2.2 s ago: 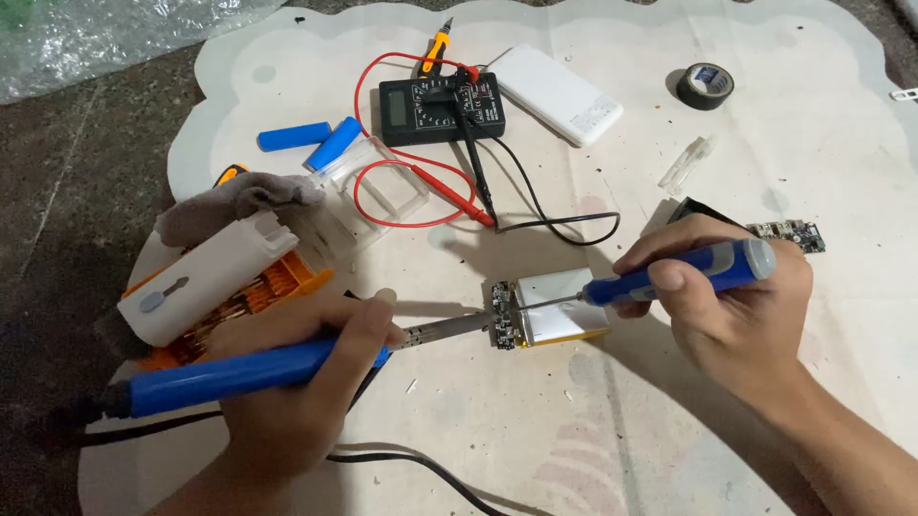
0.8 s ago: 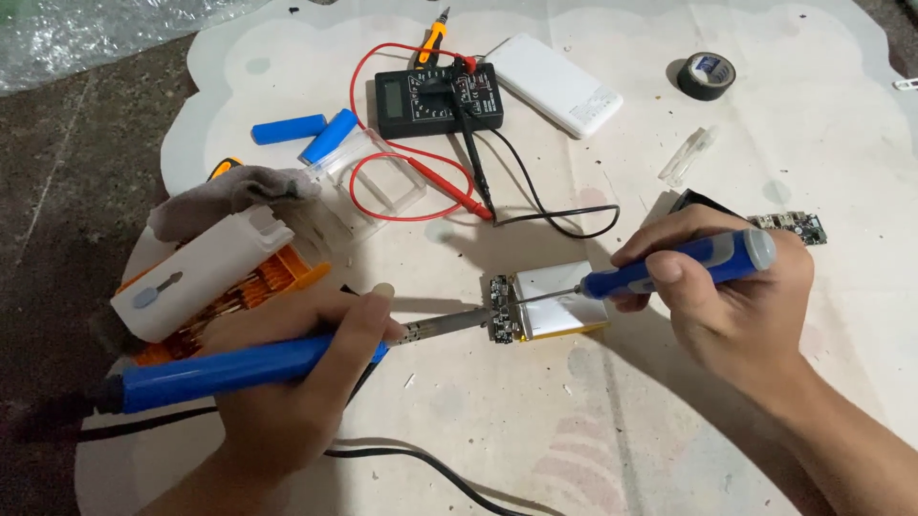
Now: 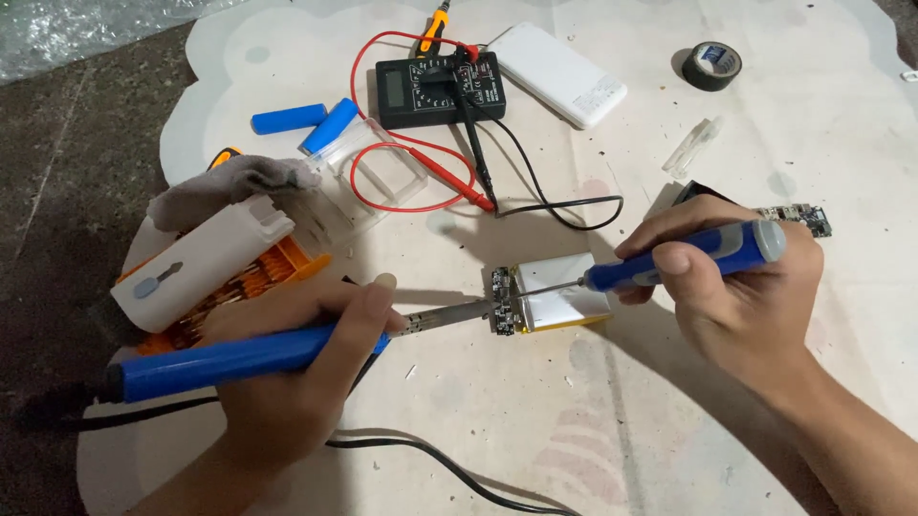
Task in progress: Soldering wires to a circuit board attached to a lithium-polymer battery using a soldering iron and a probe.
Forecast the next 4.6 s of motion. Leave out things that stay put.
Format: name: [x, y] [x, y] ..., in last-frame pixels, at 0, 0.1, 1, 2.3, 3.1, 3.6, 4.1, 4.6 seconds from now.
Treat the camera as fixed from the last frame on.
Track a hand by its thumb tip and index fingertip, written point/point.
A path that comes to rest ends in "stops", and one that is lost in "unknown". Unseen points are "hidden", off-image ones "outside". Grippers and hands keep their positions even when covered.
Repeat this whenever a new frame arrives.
left hand: [384, 284]/[396, 322] [383, 283]/[392, 321] [383, 287]/[395, 324] [387, 286]/[395, 324] [390, 295]/[399, 328] [395, 298]/[401, 327] stops

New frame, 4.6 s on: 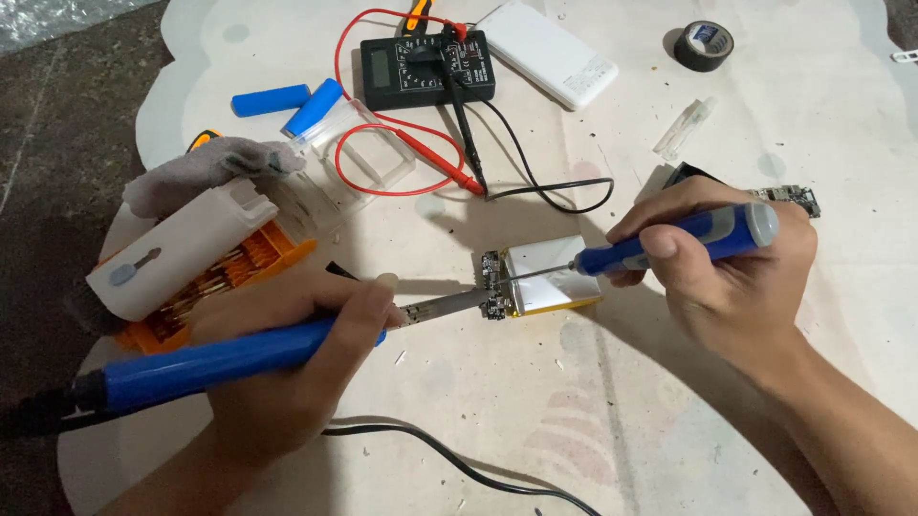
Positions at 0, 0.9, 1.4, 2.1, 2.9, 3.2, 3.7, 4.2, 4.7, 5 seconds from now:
blue soldering iron: [280, 345] [275, 346] [278, 354] [282, 352] [281, 345] [279, 346] [269, 346] [265, 325] [285, 311] [281, 316]
blue and grey screwdriver: [653, 247] [671, 224] [699, 216] [654, 256] [717, 179] [720, 178] [697, 191] [722, 191] [773, 196] [783, 184]
black plastic case half: [688, 173] [688, 173] [688, 173] [688, 173] [688, 173] [688, 173] [688, 173] [688, 173] [710, 212] [725, 181]
left hand: [382, 284]/[390, 315] [381, 279]/[389, 310] [381, 294]/[389, 318] [386, 291]/[391, 318] [383, 285]/[390, 315] [386, 286]/[390, 312] [372, 277]/[384, 313] [350, 265]/[365, 277] [357, 253]/[368, 263] [359, 256]/[366, 266]
right hand: [650, 225]/[618, 229] [712, 190]/[649, 202] [619, 237]/[625, 218] [594, 325]/[574, 250] [642, 143]/[632, 206] [642, 141]/[637, 212] [618, 182]/[641, 230] [655, 212]/[662, 192] [706, 258]/[725, 157] [721, 236]/[728, 148]

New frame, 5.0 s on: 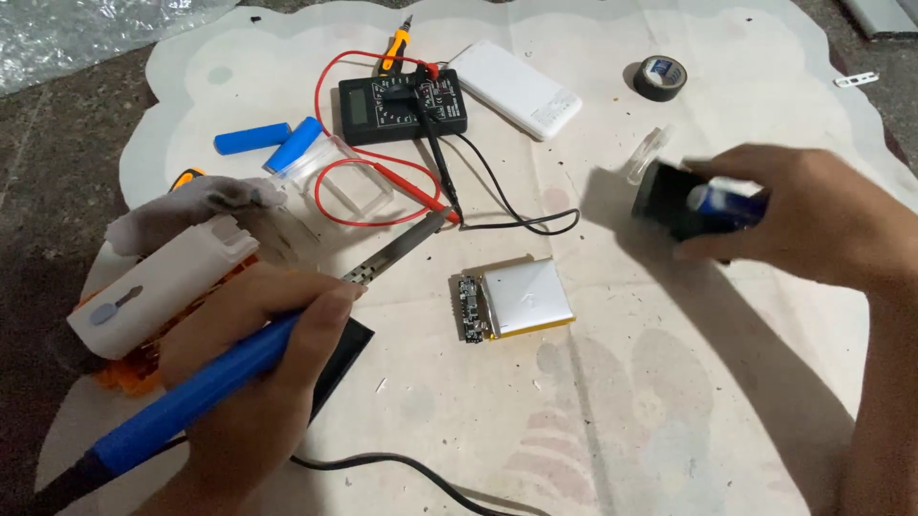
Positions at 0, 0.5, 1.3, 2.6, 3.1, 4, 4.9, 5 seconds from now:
blue soldering iron: [261, 350] [259, 352] outside outside [18, 312] [62, 298] [258, 308] [255, 300]
blue and grey screwdriver: [739, 205] [656, 201] [402, 194] [729, 185] [739, 262] [804, 139] [642, 215] [643, 216]
black plastic case half: [683, 205] [610, 166] hidden [587, 184] stops
black plastic case half: [340, 355] [340, 355] [340, 355] [669, 153] [676, 219] [682, 195] stops
small circuit board with loose wire: [718, 208] [718, 208] [718, 208] [718, 208] [718, 208] [739, 147] stops
left hand: [337, 289]/[344, 298] [336, 289]/[344, 299] outside outside outside/[37, 259] [16, 258]/[79, 242] [267, 241]/[335, 294] [269, 234]/[326, 282]
right hand: [686, 255]/[687, 172] [606, 220]/[621, 134] [381, 226]/[337, 186] [725, 190]/[744, 209] [683, 274]/[707, 267] [750, 135]/[786, 127] [717, 143]/[604, 219] [723, 137]/[608, 216]

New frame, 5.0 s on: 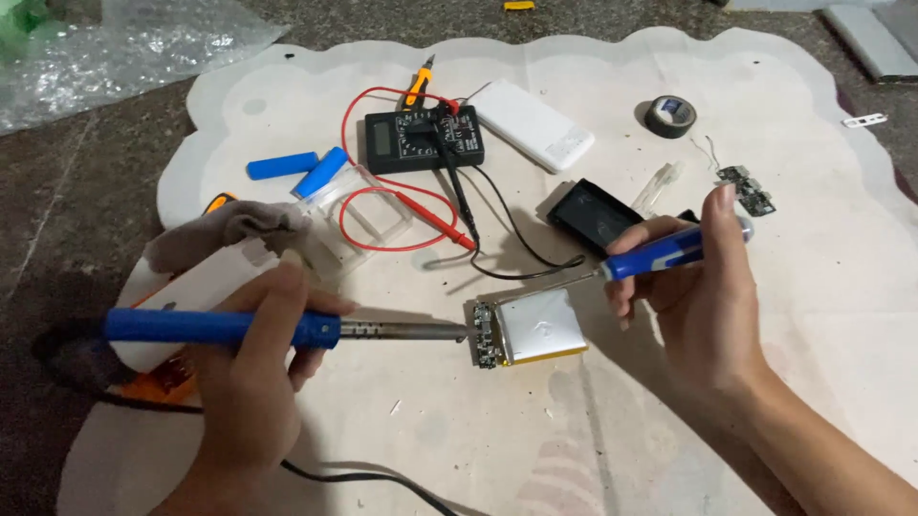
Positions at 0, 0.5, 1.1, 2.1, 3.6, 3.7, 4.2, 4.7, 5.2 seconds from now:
left hand: [292, 266]/[343, 312] [310, 271]/[354, 323] [317, 274]/[353, 327] [314, 277]/[352, 325] [315, 273]/[353, 322] [314, 274]/[353, 323] [308, 272]/[341, 316] [308, 267]/[340, 313] [318, 270]/[354, 316]
right hand: [723, 188]/[614, 256] [682, 195]/[615, 255] stops

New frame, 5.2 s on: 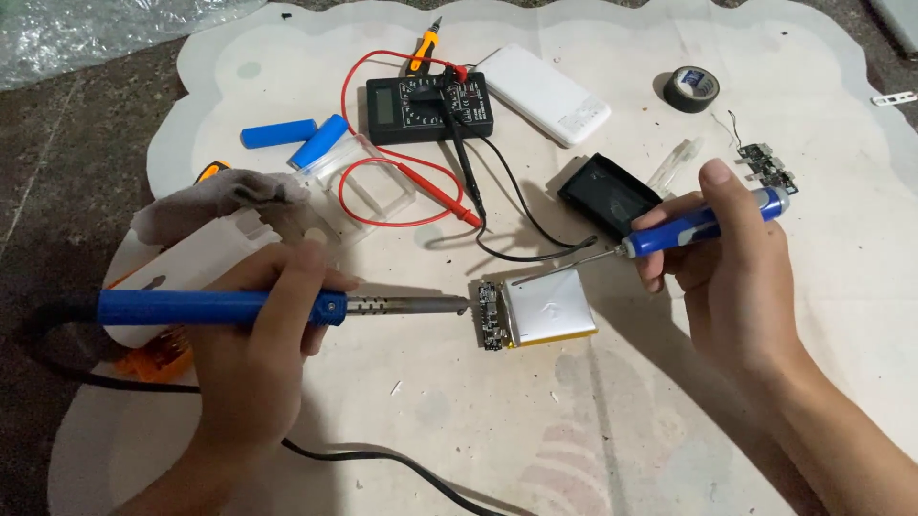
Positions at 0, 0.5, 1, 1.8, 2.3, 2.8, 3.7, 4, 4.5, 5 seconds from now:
left hand: [314, 240]/[352, 289] [315, 242]/[350, 293] [319, 247]/[352, 290] [320, 246]/[351, 292] [325, 247]/[353, 289] [324, 249]/[352, 296] [326, 246]/[358, 287] [330, 249]/[361, 289] stops

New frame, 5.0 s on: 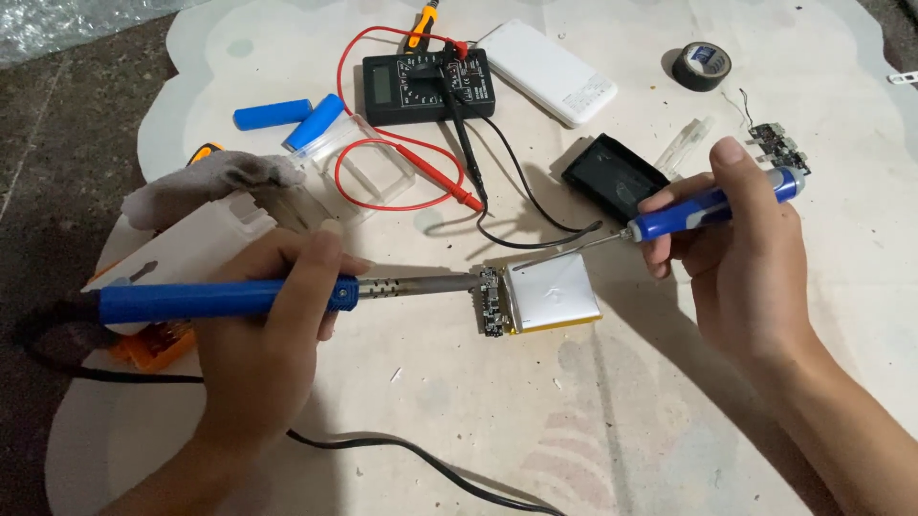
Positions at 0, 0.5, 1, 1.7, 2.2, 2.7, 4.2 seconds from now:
blue soldering iron: [290, 295] [290, 295] [291, 299] [290, 299] [279, 300] [264, 297] [230, 301]
blue and grey screwdriver: [686, 215] [683, 213] [684, 212] [683, 215] [679, 215] [721, 165] outside
black multimeter probe: [470, 161] [470, 161] [470, 161] [470, 161] [470, 161] [470, 142] [531, 197]
left hand: [328, 233]/[355, 273] [333, 232]/[359, 270] [335, 239]/[362, 273] [334, 240]/[364, 272] [324, 240]/[349, 280] [294, 244]/[328, 221] [257, 240]/[326, 240]
right hand: [722, 144]/[647, 211] [719, 144]/[647, 209] [722, 144]/[649, 209] [721, 145]/[645, 209] [718, 146]/[642, 209] [785, 166]/[739, 99] outside

